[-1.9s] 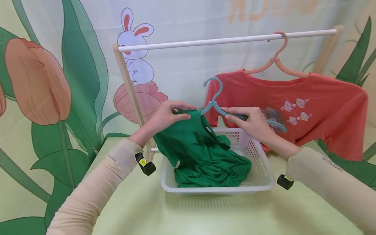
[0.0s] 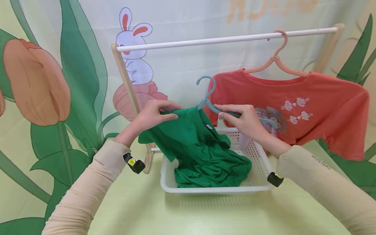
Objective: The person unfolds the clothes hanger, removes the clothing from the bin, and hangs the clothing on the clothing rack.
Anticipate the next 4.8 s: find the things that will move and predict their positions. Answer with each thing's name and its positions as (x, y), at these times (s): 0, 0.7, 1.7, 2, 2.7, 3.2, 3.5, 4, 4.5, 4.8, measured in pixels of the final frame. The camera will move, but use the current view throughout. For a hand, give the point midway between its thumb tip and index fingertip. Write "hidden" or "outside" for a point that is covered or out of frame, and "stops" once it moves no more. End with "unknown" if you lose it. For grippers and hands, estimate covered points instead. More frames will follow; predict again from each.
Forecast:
green T-shirt: (197, 149) (198, 149) (197, 146) (198, 145) (203, 144) (204, 144) stops
blue clothes hanger: (206, 101) (197, 98) (187, 94) (181, 94) (178, 99) (180, 100) (183, 100) (190, 101) (191, 98) (190, 95)
left hand: (181, 113) (176, 113) (167, 111) (163, 112) (162, 116) (162, 116) (164, 115) (169, 114) (169, 112) (169, 111)
right hand: (216, 111) (215, 123) (224, 137) (236, 126) (252, 114) (255, 111) (251, 108) (237, 103) (226, 98) (225, 104)

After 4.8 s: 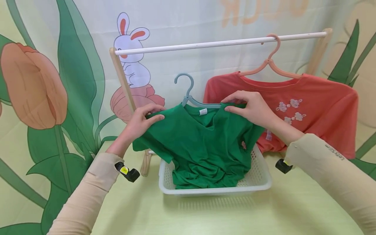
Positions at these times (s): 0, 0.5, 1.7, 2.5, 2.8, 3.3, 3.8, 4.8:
blue clothes hanger: (187, 97) (188, 95) (198, 105) (204, 101) (203, 101) (206, 100) (208, 99) (214, 97)
left hand: (167, 113) (167, 112) (168, 120) (151, 120) (149, 121) (136, 108) (117, 87) (130, 84)
right hand: (222, 106) (224, 105) (234, 117) (241, 115) (241, 115) (243, 115) (244, 114) (250, 113)

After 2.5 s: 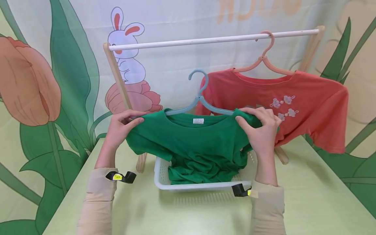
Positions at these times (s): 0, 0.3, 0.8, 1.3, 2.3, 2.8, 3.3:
green T-shirt: (197, 146) (196, 147) (197, 145) (199, 144) (202, 142) (203, 139) (205, 130)
blue clothes hanger: (199, 98) (198, 98) (201, 97) (203, 96) (209, 93) (208, 87) (206, 68)
left hand: (147, 116) (144, 118) (131, 105) (111, 83) (125, 80) stops
right hand: (236, 112) (235, 112) (237, 111) (239, 110) (244, 109) (245, 104) (243, 84)

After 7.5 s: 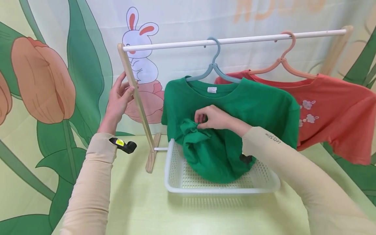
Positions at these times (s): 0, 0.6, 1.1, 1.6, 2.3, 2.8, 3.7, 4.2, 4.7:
green T-shirt: (222, 131) (221, 121) (222, 121) (222, 122) (225, 114) (224, 114) (227, 112) (223, 110) (222, 110)
right hand: (196, 125) (190, 124) (190, 150) (196, 157) (197, 108) (194, 126) (203, 110) (199, 126) (189, 125)

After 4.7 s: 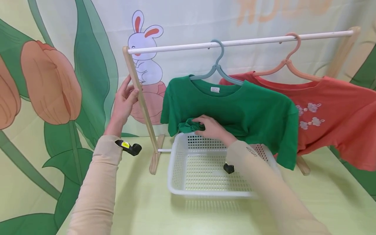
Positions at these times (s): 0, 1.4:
right hand: (193, 126) (233, 127)

